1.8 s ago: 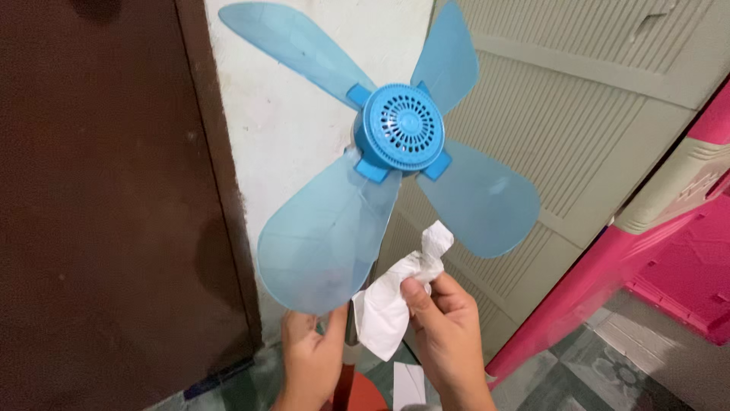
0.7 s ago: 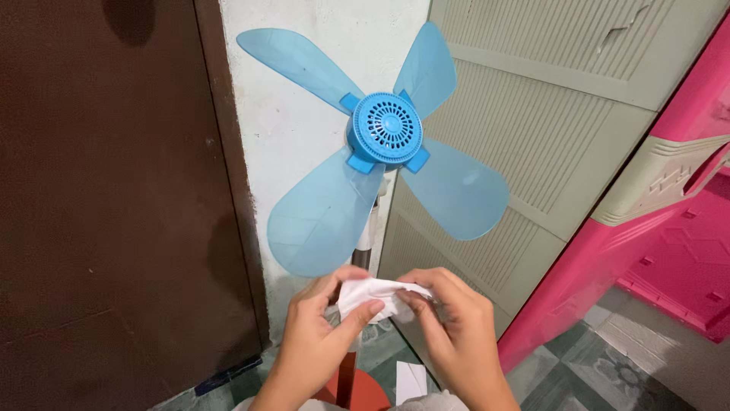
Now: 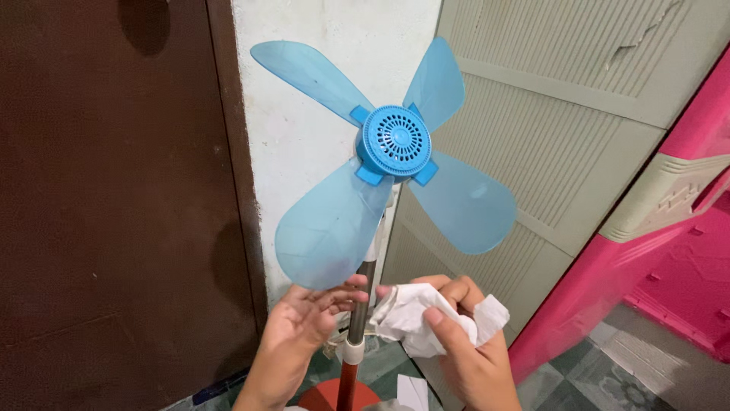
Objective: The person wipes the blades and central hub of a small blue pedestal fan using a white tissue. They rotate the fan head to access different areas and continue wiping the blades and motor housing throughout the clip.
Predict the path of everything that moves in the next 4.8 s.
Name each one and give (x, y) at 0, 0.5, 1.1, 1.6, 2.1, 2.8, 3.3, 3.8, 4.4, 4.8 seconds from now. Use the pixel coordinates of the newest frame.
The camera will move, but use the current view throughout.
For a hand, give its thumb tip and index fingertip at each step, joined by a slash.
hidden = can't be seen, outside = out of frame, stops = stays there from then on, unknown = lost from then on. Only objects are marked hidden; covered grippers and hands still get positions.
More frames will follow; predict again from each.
blue pedestal fan: (395, 142) (390, 137) (386, 139) (386, 139) (381, 140) (394, 148) (383, 160) (387, 136) (388, 146) (389, 143)
white tissue: (424, 319) (459, 230) (347, 228) (345, 231) (338, 235) (409, 77) (316, 69) (534, 80) (519, 151) (501, 155)
left hand: (330, 307)/(347, 273) (325, 271)/(333, 227) (338, 276)/(344, 240) (333, 277)/(341, 246) (330, 280)/(340, 248) (344, 288)/(351, 255) (343, 289)/(350, 256) (301, 251)/(303, 204) (354, 128)/(358, 122) (400, 147)/(397, 144)
right hand: (433, 310)/(435, 313) (445, 223)/(480, 204) (360, 273)/(352, 237) (356, 273)/(350, 244) (354, 282)/(345, 247) (416, 88)/(412, 61) (338, 87)/(341, 68) (540, 95)/(535, 79) (527, 159)/(531, 155) (514, 161)/(509, 165)

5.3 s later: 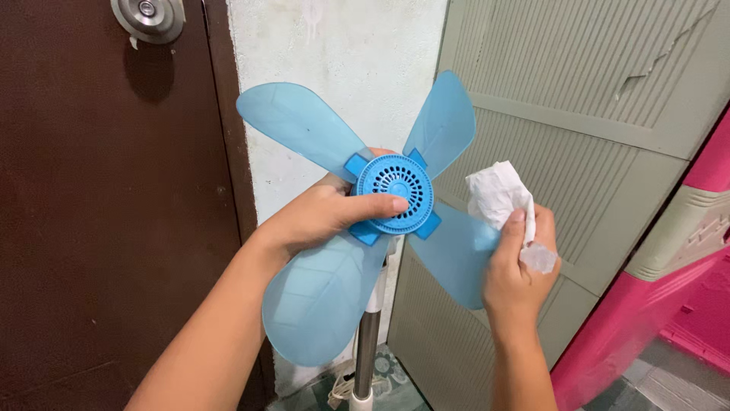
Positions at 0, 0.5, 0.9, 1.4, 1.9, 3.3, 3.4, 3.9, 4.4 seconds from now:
blue pedestal fan: (394, 195) (397, 204) (399, 214) (405, 235) (408, 258) (410, 286) (409, 286) (405, 287) (426, 295)
white tissue: (504, 202) (502, 206) (502, 215) (502, 236) (496, 250) (475, 253) (476, 252) (494, 261) (490, 328)
left hand: (402, 207)/(402, 166) (407, 220)/(406, 167) (407, 234)/(408, 172) (411, 261)/(421, 198) (422, 285)/(432, 232) (407, 316)/(442, 268) (405, 315)/(442, 269) (376, 310)/(406, 220) (396, 244)/(420, 203)
right hand: (521, 213)/(511, 211) (519, 218)/(508, 218) (518, 227)/(512, 219) (518, 247)/(512, 237) (510, 263)/(506, 250) (463, 270)/(461, 260) (464, 271)/(461, 261) (497, 293)/(500, 279) (499, 330)/(490, 325)

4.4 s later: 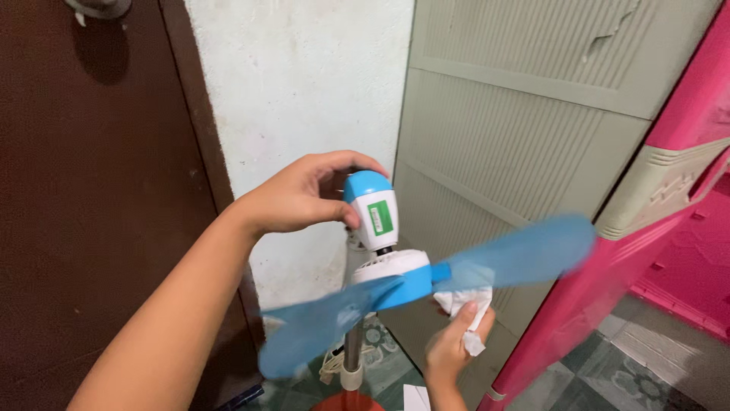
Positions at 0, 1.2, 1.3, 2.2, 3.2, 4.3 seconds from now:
blue pedestal fan: (392, 276) (412, 228) (409, 227) (404, 220) (407, 225) (405, 227)
white tissue: (468, 304) (453, 308) (458, 306) (521, 322) (375, 166) (399, 185)
left hand: (359, 226)/(384, 182) (389, 211)/(350, 182) (390, 212)/(348, 184) (378, 212)/(349, 178) (371, 244)/(351, 215) (370, 244)/(346, 226)
right hand: (476, 306)/(469, 301) (463, 316)/(451, 314) (466, 318)/(457, 316) (528, 340)/(530, 329) (398, 181)/(377, 141) (411, 198)/(400, 171)

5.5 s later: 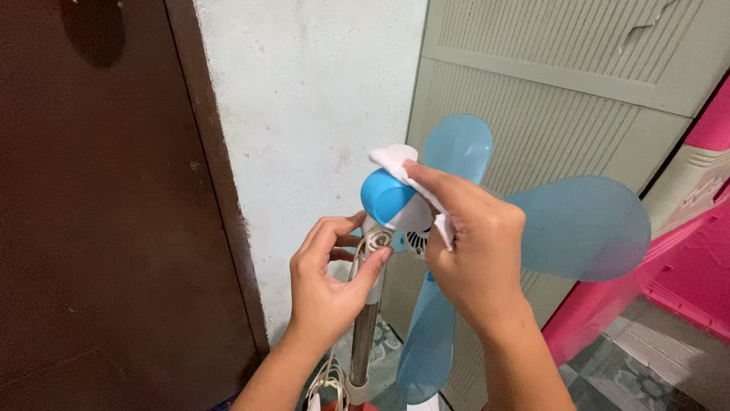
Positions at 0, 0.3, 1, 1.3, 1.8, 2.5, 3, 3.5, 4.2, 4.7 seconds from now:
blue pedestal fan: (422, 233) (424, 236) (438, 227) (441, 229) (441, 229) (454, 218) (444, 214) (450, 220) stops
white tissue: (407, 172) (414, 176) (446, 255) (423, 283) (436, 274) (388, 259) (361, 249) (345, 264) (384, 268) (380, 260)
left hand: (386, 251)/(364, 230) (388, 254)/(362, 232) (382, 259)/(359, 216) (373, 288)/(372, 244) (380, 281)/(353, 237) (377, 292)/(368, 261) (383, 287)/(374, 263) (383, 296)/(372, 269) stops
right hand: (440, 216)/(413, 163) (443, 210)/(421, 165) (476, 276)/(475, 241) (428, 289)/(445, 265) (444, 285)/(451, 256) (408, 270)/(417, 246) (398, 248)/(388, 221) (375, 283)/(359, 249) (399, 275)/(409, 251) (398, 268)/(405, 231)

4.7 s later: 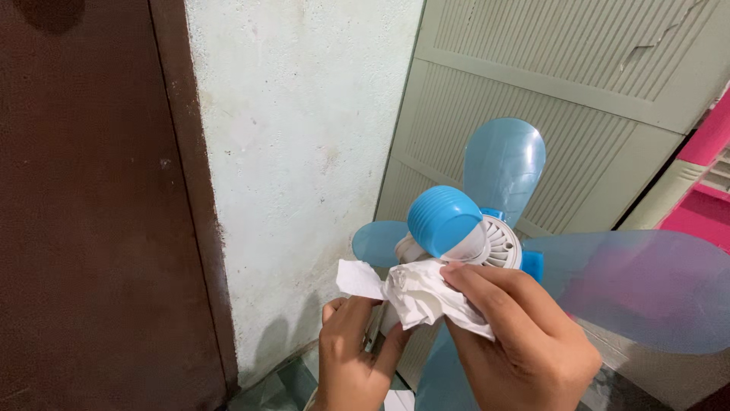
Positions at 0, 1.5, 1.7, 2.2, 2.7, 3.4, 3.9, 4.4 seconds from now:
blue pedestal fan: (489, 248) (491, 254) (484, 253) (486, 255) (487, 254) (490, 254) (472, 250) (466, 256)
white tissue: (422, 293) (441, 307) (403, 312) (402, 306) (406, 316) (405, 323) (454, 317) (468, 343)
left hand: (402, 330)/(390, 297) (396, 329)/(386, 297) (393, 334)/(386, 308) (394, 326)/(385, 308) (395, 325)/(387, 301) (397, 321)/(392, 302) (380, 327)/(376, 296) (396, 331)/(376, 286)
right hand: (441, 301)/(456, 261) (468, 313)/(478, 285) (432, 329)/(432, 290) (428, 316)/(424, 280) (445, 307)/(435, 280) (436, 298)/(426, 278) (525, 316)/(492, 276) (516, 353)/(495, 305)

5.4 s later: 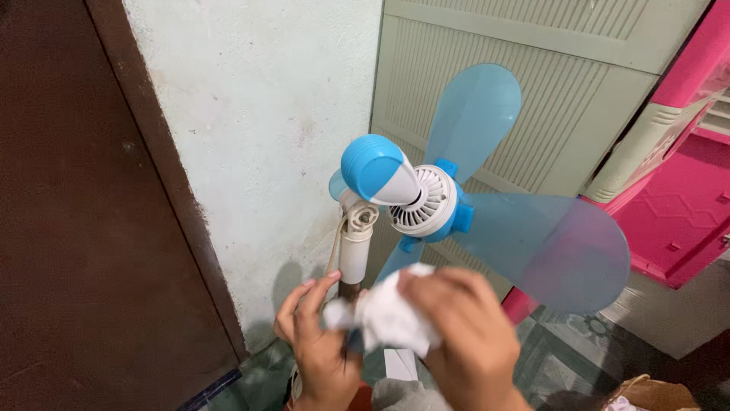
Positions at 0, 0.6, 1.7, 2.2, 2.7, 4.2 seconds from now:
blue pedestal fan: (425, 203) (426, 204) (428, 187) (430, 181) (431, 189) (434, 189)
white tissue: (391, 313) (379, 345) (397, 284) (388, 302) (380, 335) (386, 342)
left hand: (372, 322)/(360, 325) (365, 320)/(365, 296) (366, 315)/(362, 290) (364, 306)/(358, 283) (373, 289)/(362, 275) (372, 296)/(372, 287)
right hand: (414, 312)/(409, 277) (393, 352)/(394, 312) (416, 291)/(410, 257) (414, 316)/(403, 279) (389, 335)/(381, 301) (402, 345)/(393, 308)

